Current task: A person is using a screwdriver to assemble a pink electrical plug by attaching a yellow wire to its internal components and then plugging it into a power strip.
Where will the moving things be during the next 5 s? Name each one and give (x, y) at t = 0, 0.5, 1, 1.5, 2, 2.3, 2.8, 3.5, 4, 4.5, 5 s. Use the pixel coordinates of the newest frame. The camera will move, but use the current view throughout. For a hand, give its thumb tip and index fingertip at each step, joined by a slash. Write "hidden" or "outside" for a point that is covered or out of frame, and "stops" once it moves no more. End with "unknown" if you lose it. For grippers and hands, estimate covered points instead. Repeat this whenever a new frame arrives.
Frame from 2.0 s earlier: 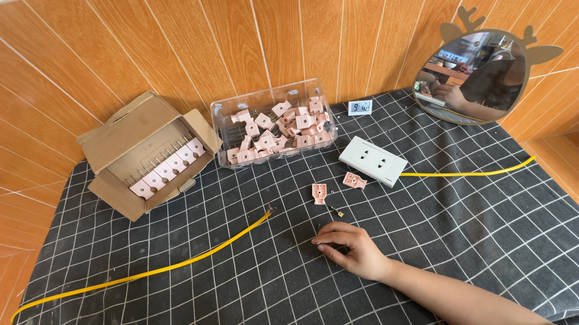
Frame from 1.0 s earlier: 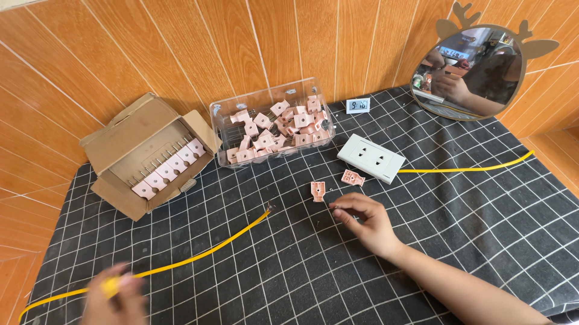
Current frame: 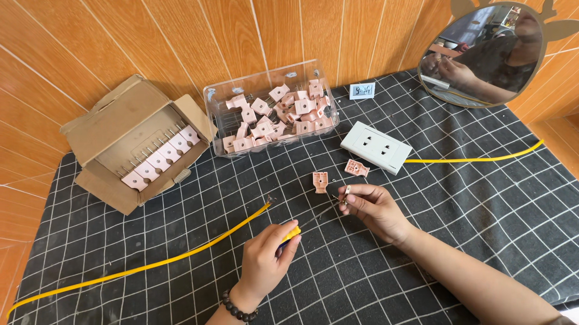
yellow and blue screwdriver: (295, 232) (295, 232) (292, 231) (291, 229) (292, 231) (292, 231) (292, 231) (292, 231) (224, 200) (232, 206) (232, 208)
metal plug prong: (346, 196) (345, 202) (341, 206) stops
left hand: (299, 238)/(296, 222) (297, 235)/(297, 222) (292, 235)/(296, 221) (292, 238)/(290, 217) (289, 234)/(292, 224) (292, 235)/(295, 224) (289, 233)/(293, 224) (290, 235)/(294, 224) (221, 203)/(217, 194) (232, 212)/(230, 203) (260, 216)/(257, 208)
right hand: (350, 200)/(341, 191) (349, 203)/(343, 199) (345, 207)/(342, 203) (347, 206)/(345, 202) (345, 207)/(344, 203) (345, 206)/(344, 202) (343, 205)/(341, 201) stops

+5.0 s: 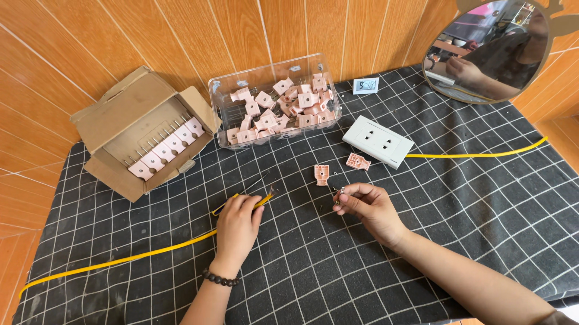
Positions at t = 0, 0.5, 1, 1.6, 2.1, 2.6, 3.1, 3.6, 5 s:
yellow and blue screwdriver: (235, 196) (235, 196) (235, 196) (235, 196) (235, 198) (284, 219) (286, 222) (289, 224) (292, 229)
yellow wire with stripped end: (156, 252) (166, 264) (165, 267) (166, 267) (167, 261) (166, 259) (166, 256) (168, 256) (160, 262)
metal plug prong: (339, 197) (338, 200) (332, 215) (329, 222) (340, 198) (338, 200) stops
left hand: (261, 207)/(259, 199) (307, 231)/(311, 221) (311, 235)/(313, 226) (314, 239)/(316, 230) (231, 208)/(232, 193) (285, 228)/(286, 216) (285, 227)/(287, 218) (288, 232)/(288, 221) (290, 236)/(299, 235)
right hand: (341, 196)/(339, 193) (342, 202)/(340, 197) (335, 214)/(330, 214) (332, 216)/(328, 216) (340, 194)/(337, 193) (340, 196)/(338, 196) (340, 199)/(339, 196) stops

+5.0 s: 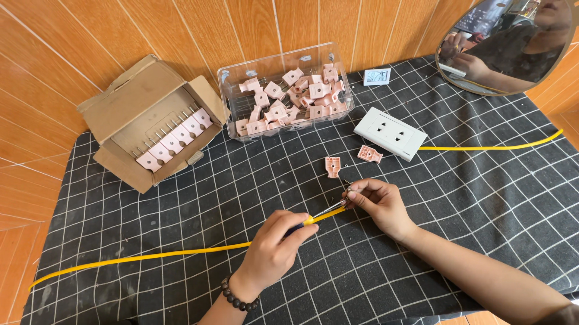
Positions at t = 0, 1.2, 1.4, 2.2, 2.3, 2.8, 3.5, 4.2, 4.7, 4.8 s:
yellow and blue screwdriver: (308, 221) (301, 215) (301, 215) (298, 216) (293, 215) (305, 234) stops
yellow wire with stripped end: (178, 253) (181, 252) (181, 251) (181, 253) (182, 253) (186, 255) (185, 263) stops
metal plug prong: (347, 196) (349, 194) (349, 194) (346, 193) (347, 193) (344, 189) (343, 180) (349, 185) stops
left hand: (304, 228)/(314, 227) (296, 216)/(300, 211) (296, 216)/(300, 212) (303, 224)/(302, 208) (297, 218)/(301, 207) (311, 227)/(312, 220) stops
right hand: (350, 195)/(349, 192) (353, 191)/(350, 188) (352, 192)/(351, 189) (350, 191)/(347, 189) (351, 191)/(349, 190) (360, 180)/(353, 172) (359, 181)/(357, 179) (356, 193)/(354, 188) stops

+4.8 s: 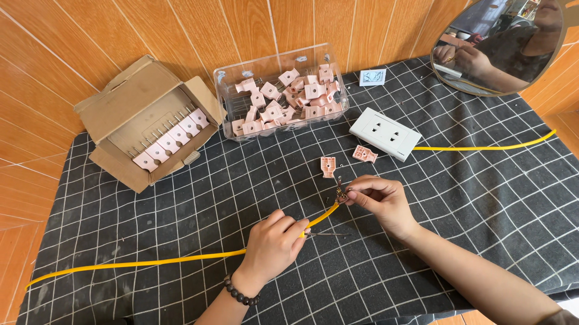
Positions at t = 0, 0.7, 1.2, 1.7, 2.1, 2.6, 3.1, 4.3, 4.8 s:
yellow and blue screwdriver: (302, 235) (299, 233) (297, 234) (297, 236) (298, 237) (298, 232) (291, 222) (291, 215) (295, 217)
metal plug prong: (346, 193) (345, 197) (348, 196) (348, 202) (354, 207) (349, 197) (347, 193) stops
left hand: (305, 229)/(308, 224) (304, 227)/(305, 224) (307, 236)/(308, 229) (310, 239)/(310, 233) (311, 241)/(312, 235) (308, 235)/(310, 228) (302, 224)/(301, 205) (292, 223)/(292, 214) (289, 221)/(292, 212)
right hand: (351, 196)/(348, 191) (350, 198)/(345, 194) (350, 199)/(345, 194) (351, 210)/(351, 205) (350, 215)/(353, 214) (351, 197)/(353, 198) (347, 193)/(347, 195) (345, 200)/(347, 198) (346, 198)/(348, 197)

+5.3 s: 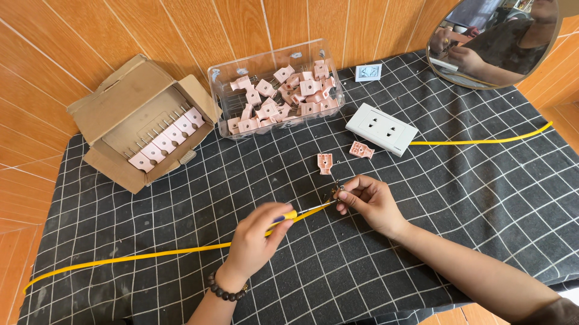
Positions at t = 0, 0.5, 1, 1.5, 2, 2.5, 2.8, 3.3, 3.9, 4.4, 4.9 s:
yellow and blue screwdriver: (290, 215) (290, 214) (292, 215) (284, 205) (273, 201) (262, 198) stops
yellow wire with stripped end: (174, 252) (174, 252) (173, 253) (174, 252) (176, 253) (178, 257) (177, 258) (177, 263) (177, 266) (178, 264) (181, 269)
metal plug prong: (334, 191) (334, 192) (335, 191) (334, 187) (333, 186) (330, 185) (321, 179) (326, 178) (338, 182) stops
metal plug prong: (340, 193) (340, 194) (341, 193) (339, 188) (338, 191) (336, 189) (326, 180) (331, 181) (345, 184) (342, 186) (346, 185)
pink plug shell half: (361, 150) (361, 150) (361, 150) (361, 150) (361, 150) (361, 150) (354, 152) (353, 175) (341, 186) stops
left hand: (290, 224)/(291, 208) (285, 217)/(285, 201) (290, 222)/(294, 209) (280, 210)/(287, 199) (274, 202)/(275, 195) (303, 222)/(305, 210) (300, 221)/(303, 210) (306, 226)/(311, 208) (303, 224)/(312, 206) (302, 222)/(311, 204) (310, 228)/(316, 208)
right hand: (342, 195)/(343, 195) (340, 195)/(342, 195) (342, 193)/(345, 194) (337, 189)/(337, 188) (337, 199)/(335, 189) (349, 182)/(343, 166) (354, 176)/(349, 152) (348, 180)/(347, 175) (336, 194)/(329, 178) (336, 192)/(324, 184) (342, 186)/(331, 193)

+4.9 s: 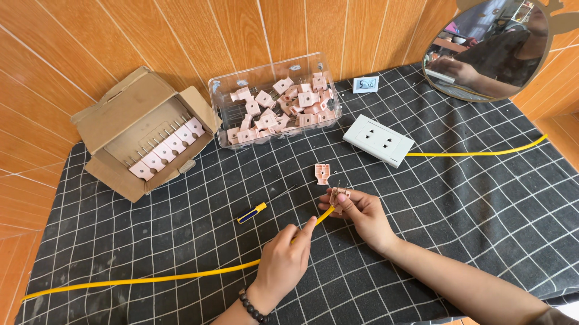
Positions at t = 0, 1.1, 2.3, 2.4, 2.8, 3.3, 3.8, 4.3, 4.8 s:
yellow wire with stripped end: (179, 277) (174, 279) (173, 278) (173, 278) (171, 279) (173, 274) (175, 277) (183, 262) (182, 265)
metal plug prong: (335, 194) (319, 199) (314, 209) (314, 209) (314, 209) (319, 198) (319, 200) (338, 182) (335, 180)
metal plug prong: (344, 195) (329, 199) (322, 209) (322, 209) (321, 209) (327, 199) (327, 200) (346, 184) (344, 182)
pink plug shell half: (339, 199) (322, 202) (319, 214) (318, 214) (317, 214) (320, 203) (321, 206) (339, 189) (337, 187)
pink plug shell half: (322, 173) (322, 173) (322, 173) (322, 173) (322, 173) (322, 173) (322, 173) (322, 173) (309, 168)
left hand: (308, 238)/(314, 218) (322, 215)/(324, 225) (311, 212)/(313, 202) (312, 214)/(313, 204) (312, 214)/(313, 205) (320, 216)/(320, 211) (320, 219)/(324, 227) (307, 190)/(312, 188) (314, 181)/(310, 158)
right hand: (340, 196)/(329, 203) (319, 202)/(310, 193) (313, 219)/(306, 211) (314, 219)/(306, 212) (311, 220)/(303, 213) (319, 201)/(309, 200) (312, 208)/(304, 207) (337, 183)/(326, 187) (333, 183)/(325, 187)

